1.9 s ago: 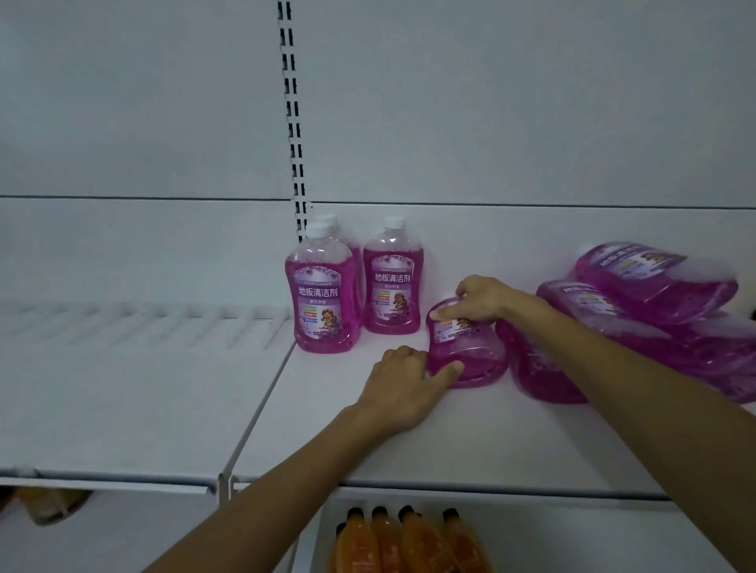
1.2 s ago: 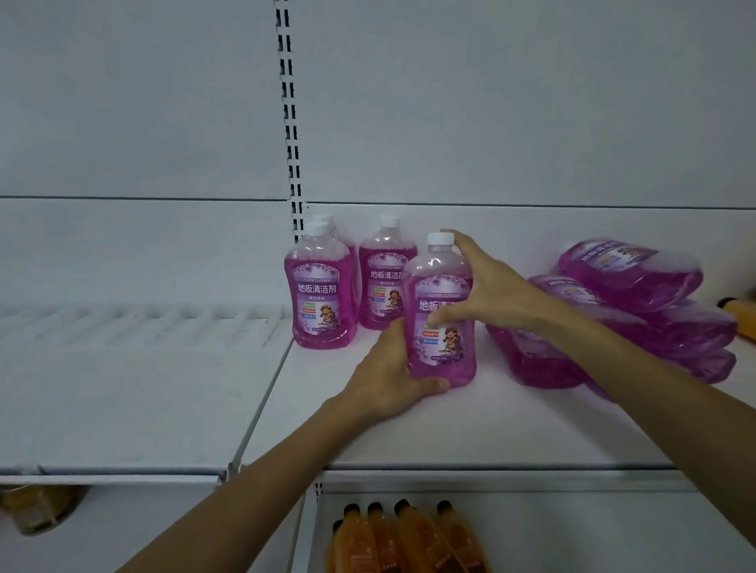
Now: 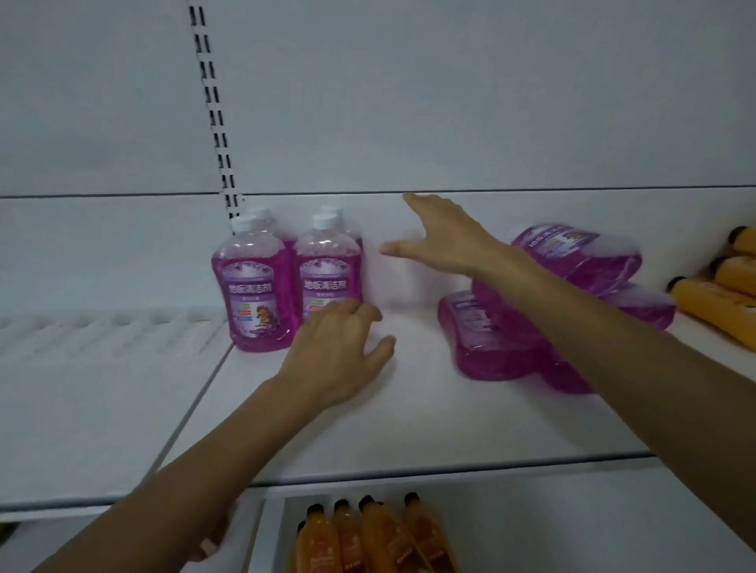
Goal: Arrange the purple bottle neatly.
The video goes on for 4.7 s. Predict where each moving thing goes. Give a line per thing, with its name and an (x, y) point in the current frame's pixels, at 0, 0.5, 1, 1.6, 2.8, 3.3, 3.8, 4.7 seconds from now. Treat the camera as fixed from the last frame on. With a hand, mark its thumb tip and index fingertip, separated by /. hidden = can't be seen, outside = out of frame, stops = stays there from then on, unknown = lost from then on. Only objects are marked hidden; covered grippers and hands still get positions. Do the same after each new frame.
purple floor cleaner bottle: (576, 258) (581, 258) (591, 224) (420, 268) (393, 272) (415, 242) stops
purple floor cleaner bottle: (508, 307) (508, 307) (508, 307) (508, 307) (508, 307) (508, 307) (526, 295) (414, 297)
left hand: (397, 327)/(384, 304) (592, 286)/(534, 284) (622, 253)/(579, 266) (428, 309)/(400, 276) (407, 365)/(385, 342) (484, 281)/(478, 305) (554, 284)/(529, 304) (439, 324)/(408, 300)
right hand: (376, 246)/(404, 191) (537, 222)/(555, 244) (542, 187)/(539, 191) (416, 258)/(398, 184) (384, 269)/(385, 193) (484, 247)/(499, 249) (487, 264)/(501, 262) (407, 302)/(396, 203)

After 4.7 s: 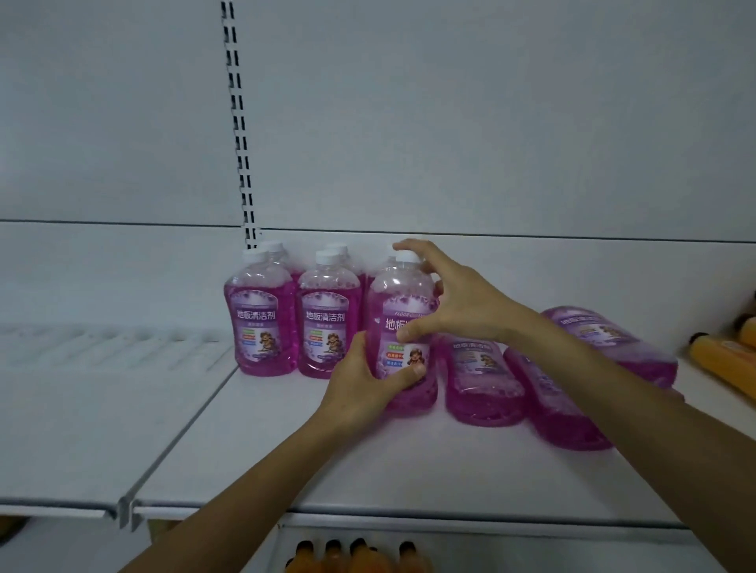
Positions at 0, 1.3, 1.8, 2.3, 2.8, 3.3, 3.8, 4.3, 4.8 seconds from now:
purple floor cleaner bottle: (403, 334) (393, 320) stops
purple floor cleaner bottle: (614, 346) (614, 346) (598, 335) (599, 321) (497, 316) (463, 313) (469, 280) stops
purple floor cleaner bottle: (481, 380) (481, 380) (481, 380) (481, 380) (481, 380) (481, 380) (481, 380) (537, 370) (541, 347)
left hand: (424, 363)/(397, 337) (499, 406)/(461, 349) (592, 425)/(527, 350) (611, 354)/(532, 301) (501, 359)/(477, 333) (476, 403)/(454, 381) (469, 395)/(456, 388) (544, 383)/(505, 365) (568, 376)/(540, 337)
right hand: (391, 340)/(388, 245) (493, 295)/(519, 266) (532, 302)/(551, 313) (556, 264)/(572, 211) (487, 314)/(479, 234) (454, 312)/(455, 246) (452, 314)/(478, 238) (508, 341)/(527, 333) (508, 328)/(531, 277)

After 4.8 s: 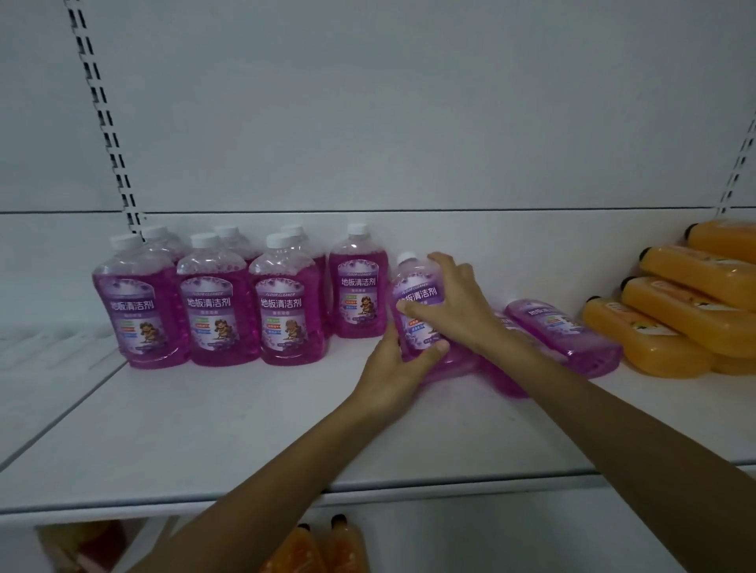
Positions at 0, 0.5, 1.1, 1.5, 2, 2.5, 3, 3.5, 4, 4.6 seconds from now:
purple floor cleaner bottle: (428, 319) (405, 318) (356, 296) stops
purple floor cleaner bottle: (514, 360) (514, 360) (514, 360) (514, 360) (530, 353) (523, 324) (456, 313) (423, 285) (426, 260) (426, 260)
left hand: (444, 346)/(426, 310) (421, 366)/(379, 277) (368, 386)/(354, 369) (394, 370)/(379, 351) (525, 337)/(474, 379) (527, 362)/(482, 315) (444, 379)/(416, 328) (430, 377)/(402, 364) (430, 377)/(412, 358) (597, 329)/(532, 337)
right hand: (398, 303)/(425, 251) (396, 334)/(411, 250) (352, 309)/(365, 240) (382, 303)/(400, 239) (476, 311)/(483, 326) (464, 296)/(484, 268) (444, 329)/(453, 256) (419, 299)/(431, 240) (429, 292)/(454, 227) (536, 301)/(536, 299)

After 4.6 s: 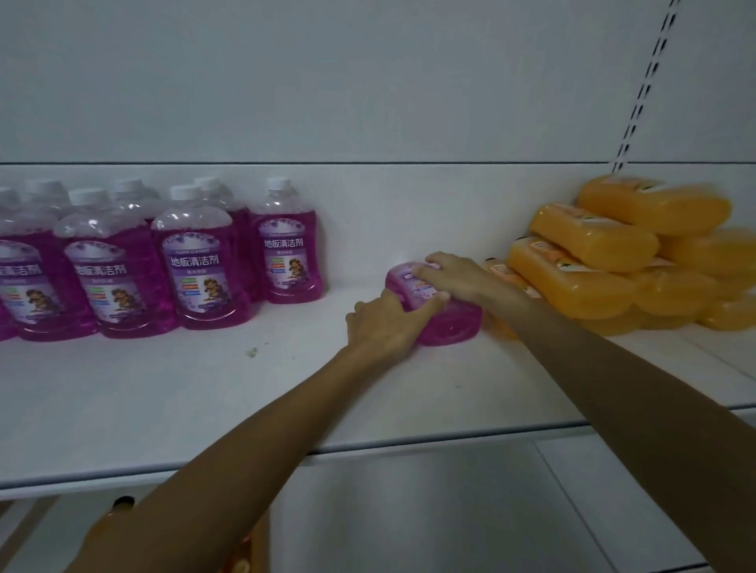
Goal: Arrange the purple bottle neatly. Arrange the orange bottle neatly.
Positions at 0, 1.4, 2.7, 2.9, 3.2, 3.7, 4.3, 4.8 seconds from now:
purple floor cleaner bottle: (433, 302) (275, 264) stops
orange bottle with black cap: (652, 203) (652, 203) (652, 203) (652, 203) (652, 203) (631, 204) (733, 203) outside
left hand: (451, 292)/(406, 301) (262, 354)/(248, 338) (491, 276)/(475, 241) (582, 263)/(550, 223) (577, 244)/(513, 235) (632, 258)/(535, 237) (705, 251)/(625, 232) (732, 238)/(663, 223)
right hand: (414, 264)/(424, 261) (264, 279)/(281, 207) (472, 213)/(490, 145) (582, 170)/(592, 118) (666, 153)/(659, 156) (660, 194)/(650, 164) outside/(740, 169) outside

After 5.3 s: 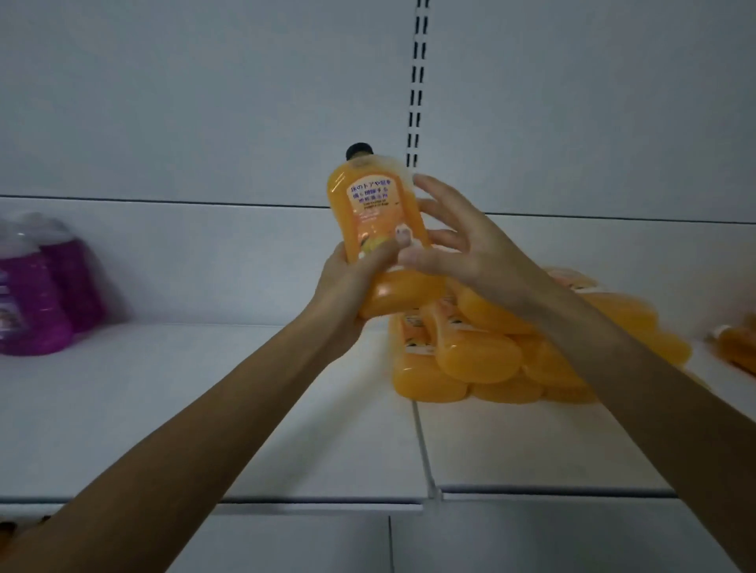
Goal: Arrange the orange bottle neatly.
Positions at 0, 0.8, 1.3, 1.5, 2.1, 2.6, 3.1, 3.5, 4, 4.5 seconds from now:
orange bottle with black cap: (384, 234) (275, 285) (276, 279) stops
orange bottle with black cap: (496, 307) (496, 307) (496, 307) (496, 307) (492, 297) (456, 239) (311, 309) (284, 323) (266, 293) (266, 291)
left hand: (412, 233)/(396, 226) (252, 381)/(243, 355) (254, 379)/(245, 359) (292, 367)/(284, 339) (534, 321)/(469, 294) (490, 275)/(439, 223) (325, 341)/(299, 288) (270, 376)/(258, 356) (258, 386)/(241, 372) (271, 388)/(269, 374)
right hand: (391, 255)/(409, 171) (269, 295)/(263, 221) (265, 285)/(269, 205) (289, 266)/(316, 197) (456, 257)/(476, 271) (430, 214)/(461, 184) (279, 311)/(306, 207) (256, 333)/(258, 228) (253, 305)/(259, 218) (278, 297)/(306, 221)

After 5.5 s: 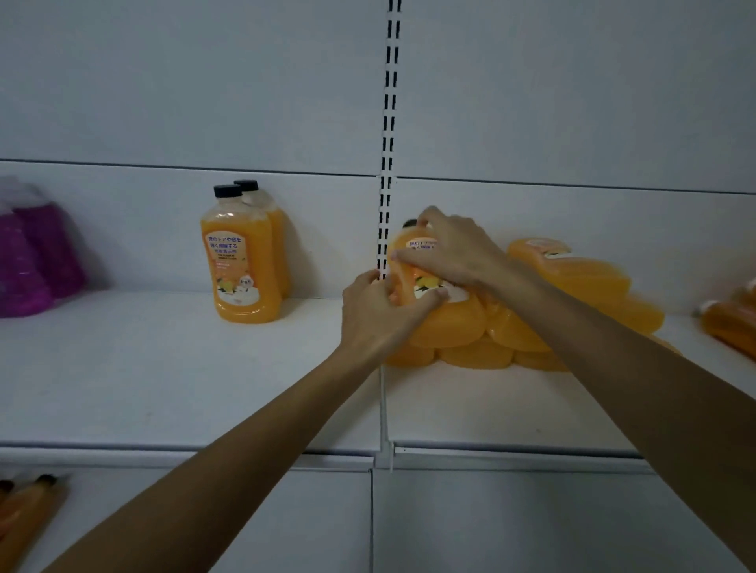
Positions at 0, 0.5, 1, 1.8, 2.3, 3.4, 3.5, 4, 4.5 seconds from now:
orange bottle with black cap: (437, 287) (325, 244) (250, 280) (257, 244) (247, 226) stops
orange bottle with black cap: (408, 352) (408, 352) (408, 352) (408, 352) (408, 352) (333, 287) (318, 287) (301, 271) (298, 259)
left hand: (448, 283)/(404, 269) (363, 294)/(328, 234) (302, 342)/(291, 295) (295, 362)/(286, 331) (312, 340)/(304, 309) (342, 313)/(327, 260) (326, 317)/(315, 265) (308, 351)/(281, 339) (303, 349)/(285, 346)
right hand: (389, 250)/(413, 223) (326, 231)/(345, 139) (285, 286)/(282, 192) (312, 245)/(312, 175) (344, 254)/(368, 190) (304, 281)/(333, 176) (305, 292)/(315, 185) (300, 278)/(304, 186) (296, 268)/(306, 177)

